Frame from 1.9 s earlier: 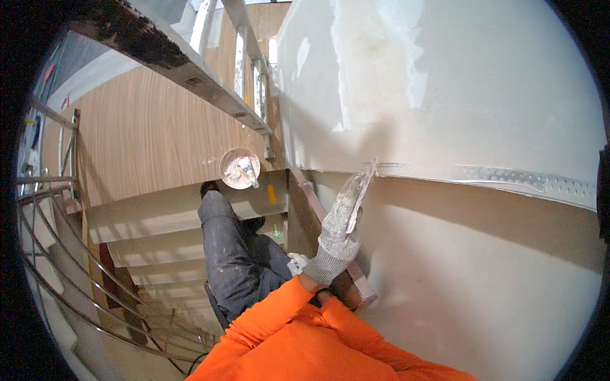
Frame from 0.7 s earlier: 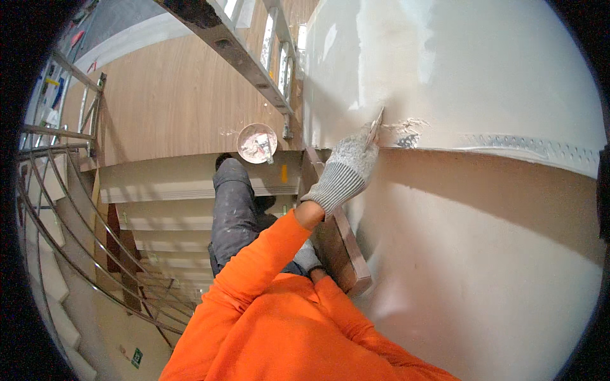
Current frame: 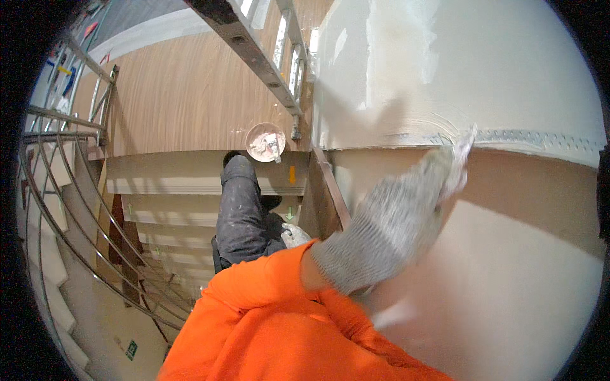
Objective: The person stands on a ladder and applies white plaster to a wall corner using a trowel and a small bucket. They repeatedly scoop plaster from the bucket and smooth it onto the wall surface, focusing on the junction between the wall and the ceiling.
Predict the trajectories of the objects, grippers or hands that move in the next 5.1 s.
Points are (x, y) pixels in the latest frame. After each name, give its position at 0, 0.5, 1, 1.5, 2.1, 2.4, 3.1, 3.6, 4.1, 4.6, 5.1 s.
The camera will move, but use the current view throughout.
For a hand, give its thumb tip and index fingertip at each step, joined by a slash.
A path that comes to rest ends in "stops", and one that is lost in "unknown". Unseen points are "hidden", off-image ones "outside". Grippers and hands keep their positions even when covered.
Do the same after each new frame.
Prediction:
flat plaster-covered scraper trowel: (460, 162) (380, 134) (385, 165) (385, 124) (525, 94) (351, 135) (464, 50) (335, 127) (444, 97) (380, 124) (391, 144)
left hand: (431, 194)/(444, 148) (378, 157)/(375, 123) (378, 184)/(380, 154) (374, 122)/(385, 107) (495, 98)/(498, 88) (356, 117)/(355, 118) (449, 56)/(464, 34) (340, 126)/(343, 127) (441, 93)/(459, 73) (372, 156)/(373, 116) (383, 173)/(383, 138)
right hand: (287, 239)/(287, 232) (286, 243)/(287, 234) (287, 237)/(286, 230) (284, 228)/(284, 221) (286, 226)/(287, 218) (284, 226)/(284, 218) (283, 225)/(282, 218) (283, 228)/(284, 220) (281, 228)/(281, 220) (288, 233)/(288, 225) (285, 238)/(285, 230)

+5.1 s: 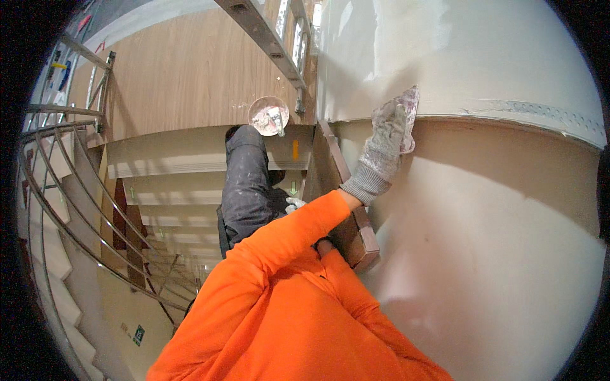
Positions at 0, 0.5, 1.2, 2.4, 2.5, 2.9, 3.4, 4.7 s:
flat plaster-covered scraper trowel: (405, 116) (398, 144) (419, 125) (415, 105) (421, 105) (413, 90) (388, 99) (368, 110)
left hand: (396, 145)/(398, 109) (390, 173)/(395, 138) (437, 172)/(430, 129) (409, 97)/(411, 78) (414, 89)/(415, 75) (429, 66)/(420, 58) (374, 101)/(383, 88) (372, 70)/(365, 82)
right hand: (290, 211)/(290, 203) (290, 208)/(291, 200) (290, 206)/(291, 199) (291, 200)/(292, 192) (290, 200)/(291, 192) (294, 201)/(293, 194) (290, 203)/(290, 195) (302, 203)/(303, 196)

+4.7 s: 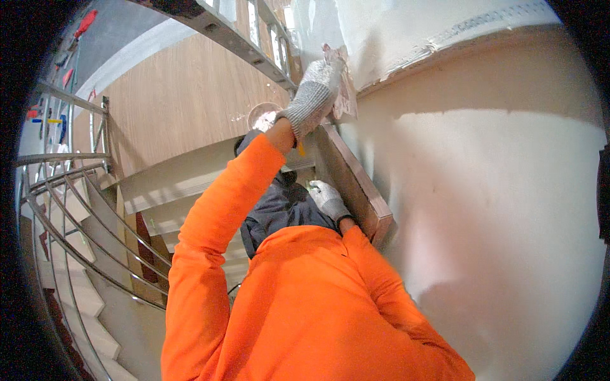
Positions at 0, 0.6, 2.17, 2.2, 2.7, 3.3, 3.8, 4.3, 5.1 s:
flat plaster-covered scraper trowel: (342, 84) (358, 87) (558, 45) hidden (337, 74) (372, 82) (423, 82) (375, 70) (383, 108)
left hand: (333, 49)/(334, 62) (350, 93)/(356, 91) (474, 107)/(472, 72) (468, 110)/(466, 74) (341, 90)/(335, 81) (368, 107)/(359, 96) (399, 115)/(391, 90) (386, 96)/(378, 81) (391, 161)/(384, 140)
right hand: (312, 190)/(312, 184) (311, 185)/(312, 180) (314, 154)/(314, 145) (315, 152)/(315, 143) (334, 182)/(337, 168) (340, 189)/(346, 170) (341, 186)/(345, 166) (343, 194)/(351, 176) (341, 186)/(346, 166)

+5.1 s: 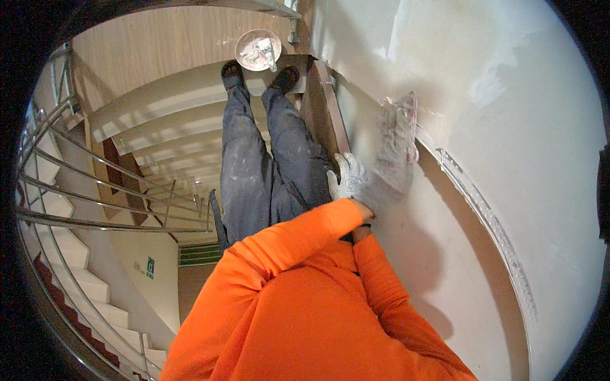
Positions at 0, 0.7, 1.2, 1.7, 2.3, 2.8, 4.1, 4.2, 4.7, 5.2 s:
flat plaster-covered scraper trowel: (400, 129) (385, 102) (433, 139) (512, 265) (346, 161) (328, 154) (445, 238) (415, 214) (398, 95) (371, 71)
left hand: (383, 184)/(386, 162) (382, 120)/(386, 96) (431, 177)/(436, 154) (446, 301)/(469, 271) (326, 160)/(345, 159) (284, 162)/(302, 160) unknown
right hand: (331, 174)/(341, 155) (334, 172)/(344, 158) (332, 173)/(342, 160) (326, 176)/(339, 160) (339, 189)/(330, 165) (305, 180)/(314, 162) (434, 252)/(440, 229) (407, 221)/(415, 205) (415, 79)/(394, 99) (378, 37)/(375, 61)

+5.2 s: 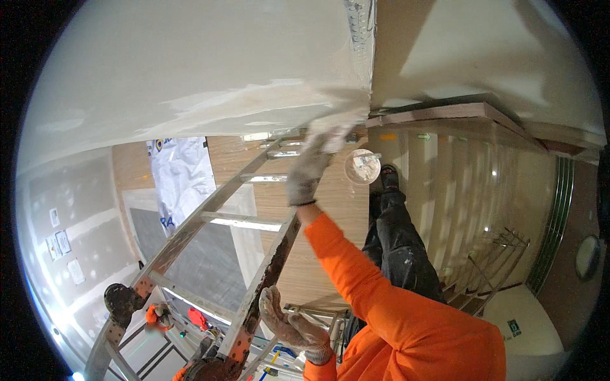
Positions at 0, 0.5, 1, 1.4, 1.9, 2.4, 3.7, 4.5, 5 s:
flat plaster-covered scraper trowel: (335, 131) (332, 96) (323, 133) (357, 118) (341, 107) (292, 91) (409, 78) (389, 198) (383, 169)
left hand: (290, 316)/(261, 301) (293, 312)/(269, 298) (293, 319)/(270, 304) (296, 311)/(274, 296) (288, 318)/(268, 302) (307, 331)/(286, 314) (318, 306)/(303, 290) (388, 251)/(383, 241) (428, 215)/(403, 201)
right hand: (306, 139)/(328, 128) (309, 92)/(340, 97) (315, 144)/(328, 130) (359, 109)/(358, 115) (339, 98)/(346, 111) (266, 97)/(294, 97) (429, 61)/(412, 52) (433, 210)/(410, 186) (431, 188)/(411, 187)

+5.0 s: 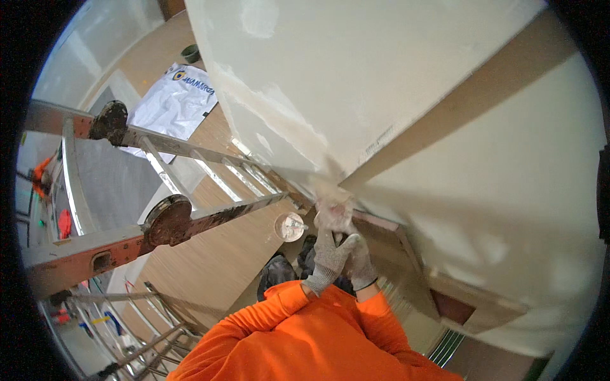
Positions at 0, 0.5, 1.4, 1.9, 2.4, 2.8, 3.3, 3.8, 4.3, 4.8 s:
flat plaster-covered scraper trowel: (333, 205) (316, 204) (368, 159) (388, 207) (354, 159) (360, 128) (341, 169) (363, 139) (328, 133) (340, 177)
left hand: (342, 233)/(333, 223) (329, 221)/(330, 224) (392, 179)/(376, 167) (397, 207)/(383, 199) (360, 174)/(358, 157) (371, 147)/(366, 135) (351, 180)/(350, 179) (382, 153)/(379, 147) (352, 165)/(345, 152) (349, 182)/(346, 181)
right hand: (347, 230)/(336, 227) (383, 236)/(385, 223) (382, 232)/(379, 227) (384, 228)/(382, 224) stops

